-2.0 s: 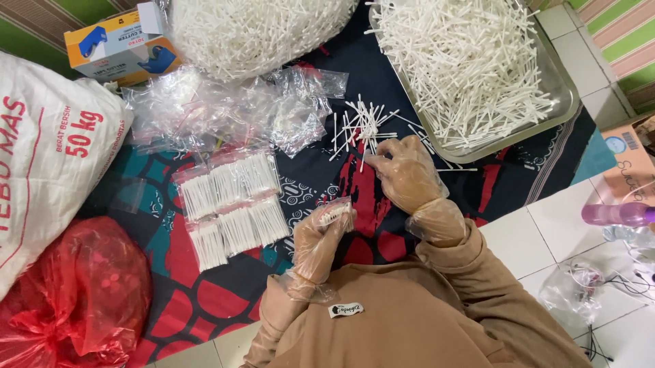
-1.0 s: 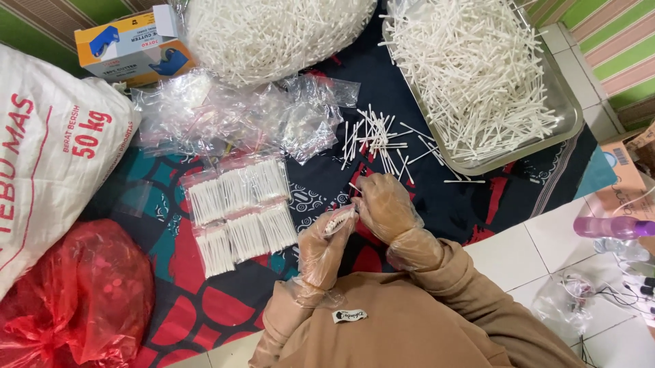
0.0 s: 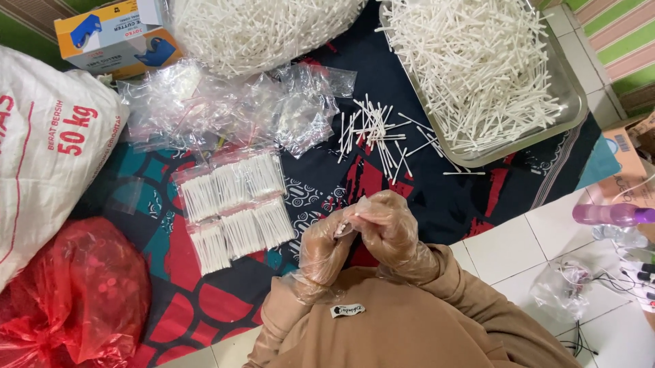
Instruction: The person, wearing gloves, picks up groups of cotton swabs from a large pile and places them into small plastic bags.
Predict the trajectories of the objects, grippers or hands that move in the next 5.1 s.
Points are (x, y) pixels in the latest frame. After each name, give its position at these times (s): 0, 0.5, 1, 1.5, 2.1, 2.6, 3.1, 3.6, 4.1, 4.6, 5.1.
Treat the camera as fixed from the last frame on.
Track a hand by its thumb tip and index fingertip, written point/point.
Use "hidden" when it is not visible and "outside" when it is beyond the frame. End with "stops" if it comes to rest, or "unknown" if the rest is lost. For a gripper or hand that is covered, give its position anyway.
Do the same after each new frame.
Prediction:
small zip bag of cotton swabs: (344, 226) (350, 222) (356, 225) (354, 225) (359, 230) (358, 229) (361, 226) (360, 226) (357, 226) (358, 228) (353, 233)
white cotton swab: (400, 164) (400, 164) (394, 179) (380, 206) (379, 228) hidden hidden hidden hidden hidden hidden
white cotton swab: (403, 158) (403, 158) (403, 158) (403, 158) (403, 158) (403, 158) (390, 168) (373, 189) (387, 215) (379, 223) hidden
left hand: (358, 225)/(364, 216) (360, 224)/(366, 214) (367, 227)/(372, 216) (364, 228)/(370, 217) (363, 228)/(368, 217) (363, 232)/(371, 219) (370, 228)/(378, 218) (368, 229)/(375, 219) (367, 227)/(376, 217) (374, 227)/(383, 220) (373, 230)/(377, 236)
right hand: (350, 206)/(357, 210) (389, 182)/(386, 178) (392, 188)/(398, 192) (384, 217)/(382, 226) (398, 234)/(394, 230) (373, 218)/(363, 208) (393, 176)/(405, 186) (373, 197)/(377, 191) (396, 203)/(404, 196) (388, 215)/(397, 210) (364, 231)/(359, 230)

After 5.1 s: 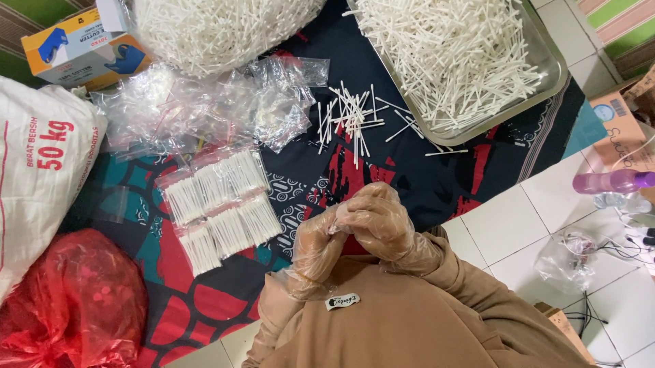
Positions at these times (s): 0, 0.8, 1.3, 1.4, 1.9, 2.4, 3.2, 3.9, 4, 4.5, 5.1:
left hand: (355, 218)/(360, 224) (352, 231)/(353, 221) (353, 235)/(354, 225) (351, 236)/(351, 225) (328, 219)/(340, 213) (326, 221)/(331, 220) (342, 224)/(341, 216) (323, 213)/(326, 209) (323, 214)/(323, 210) (328, 215)/(328, 210) (328, 218)/(328, 211)
right hand: (348, 221)/(342, 219) (334, 223)/(336, 212) (339, 225)/(337, 223) (338, 226)/(337, 228) (350, 214)/(345, 218) (359, 208)/(353, 204) (344, 215)/(339, 215) (319, 223)/(317, 224) (324, 221)/(318, 226) (336, 219)/(324, 221) (333, 216)/(320, 219)

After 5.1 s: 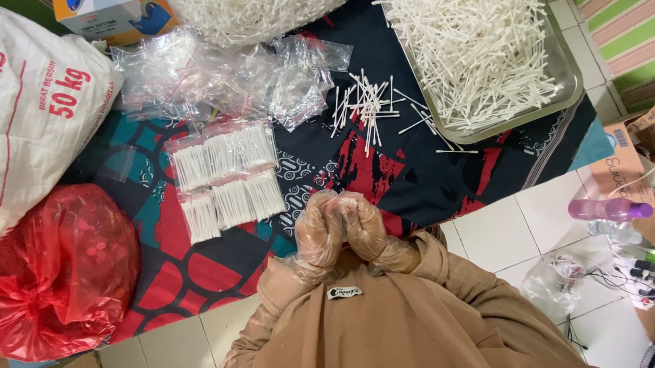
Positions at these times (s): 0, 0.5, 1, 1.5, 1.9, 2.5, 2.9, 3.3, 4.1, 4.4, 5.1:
small zip bag of cotton swabs: (345, 206) (346, 206) (345, 205) (314, 213) (225, 169) (198, 151) stops
bunch of white cotton swabs: hidden hidden hidden hidden hidden hidden hidden hidden (365, 110) (361, 124) (360, 134)
left hand: (338, 202)/(338, 196) (340, 205)/(339, 194) (341, 203)/(331, 187) (312, 224)/(310, 220) (210, 192)/(209, 189) (189, 166)/(175, 160) (182, 172)/(174, 169) (259, 172)/(253, 160) (371, 129)/(363, 113) (363, 142)/(361, 131) (363, 145)/(349, 120)
right hand: (342, 202)/(328, 204) (344, 202)/(333, 205) (344, 199)/(331, 200) (305, 208)/(308, 195) (225, 169)/(222, 141) (202, 141)/(189, 120) (258, 169)/(249, 154) (365, 148)/(364, 129) (380, 121)/(366, 98) (379, 132)/(360, 114) (375, 140)/(370, 125)

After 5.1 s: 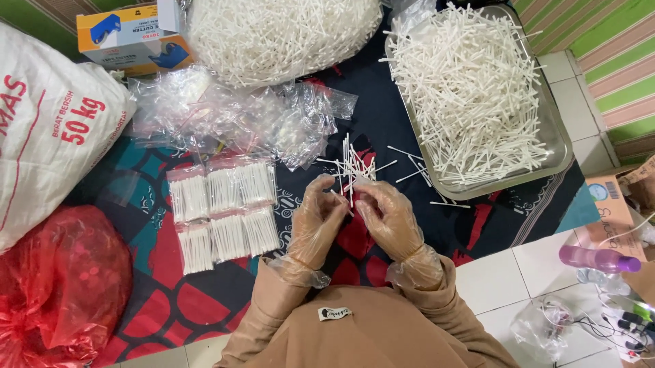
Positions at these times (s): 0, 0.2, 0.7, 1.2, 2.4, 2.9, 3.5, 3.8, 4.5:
bunch of white cotton swabs: (343, 196) (333, 199) (333, 214) hidden (331, 216) (335, 224) (341, 234) (334, 219) hidden
left hand: (345, 208)/(334, 182) (340, 209)/(333, 191) (334, 231)/(324, 207) (353, 181)/(353, 185) (333, 214)/(323, 224) (355, 171)/(352, 169) (359, 177)/(350, 177) (331, 211)/(327, 212) (357, 187)/(355, 179)
right hand: (357, 203)/(353, 189) (345, 221)/(341, 214) (350, 223)/(349, 217) (375, 198)/(374, 190) (338, 227)/(334, 219) (364, 179)/(366, 174) (361, 172)/(361, 162) (335, 212)/(328, 202) (376, 185)/(374, 180)

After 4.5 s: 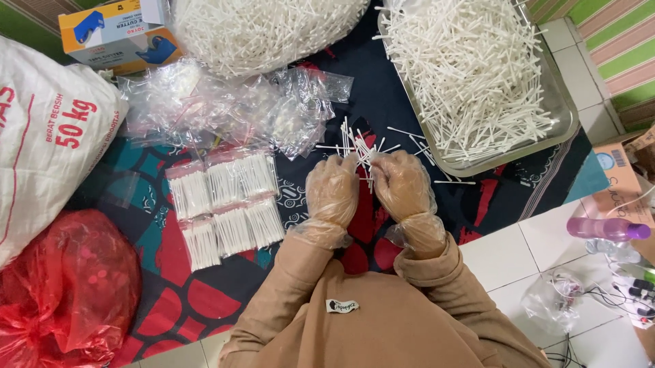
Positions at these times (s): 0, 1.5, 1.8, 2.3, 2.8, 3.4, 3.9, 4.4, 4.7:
bunch of white cotton swabs: hidden (345, 224) (343, 219) (339, 211) (335, 203) (345, 198) (353, 193) (340, 211) (347, 219)
left hand: (356, 176)/(353, 168) (350, 192)/(341, 195) (366, 180)/(362, 180) (377, 184)/(371, 186) (341, 216)/(335, 208) (369, 194)/(363, 184) (360, 197)/(356, 199) (336, 215)/(327, 199) (353, 182)/(342, 175)
right hand: (375, 173)/(373, 168) (362, 196)/(359, 190) (386, 193)/(390, 183) (381, 185)/(381, 182) (339, 213)/(338, 208) (374, 196)/(383, 197) (361, 216)/(363, 211) (354, 205)/(355, 199) (358, 176)/(355, 174)

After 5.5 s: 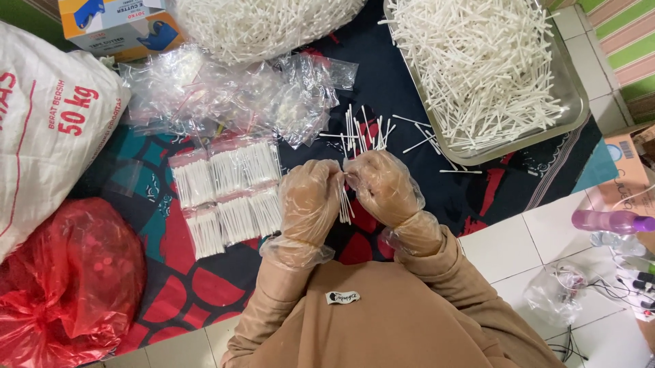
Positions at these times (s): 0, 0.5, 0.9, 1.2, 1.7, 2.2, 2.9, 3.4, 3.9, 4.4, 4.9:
bunch of white cotton swabs: (344, 202) (343, 202) (344, 202) (346, 205) (343, 202) (342, 201) (342, 200) (342, 200) (356, 207) (352, 204) (346, 201)
left hand: (342, 172)/(337, 174) (337, 200)/(332, 191) (334, 189)/(330, 196) (349, 196)/(343, 202) (339, 196)/(340, 195) (337, 199)/(333, 194) (369, 178)/(366, 179) (332, 204)/(325, 191) (355, 178)/(345, 175) (351, 171)/(345, 172) (344, 191)/(335, 188)
right hand: (354, 177)/(344, 172) (354, 199)/(351, 190) (354, 197)/(349, 185) (350, 190)/(352, 185) (350, 201)/(353, 199) (351, 200)/(351, 200) (380, 185)/(380, 184) (353, 198)/(348, 189) (369, 181)/(360, 171) (367, 179)/(365, 159) (360, 195)/(360, 198)

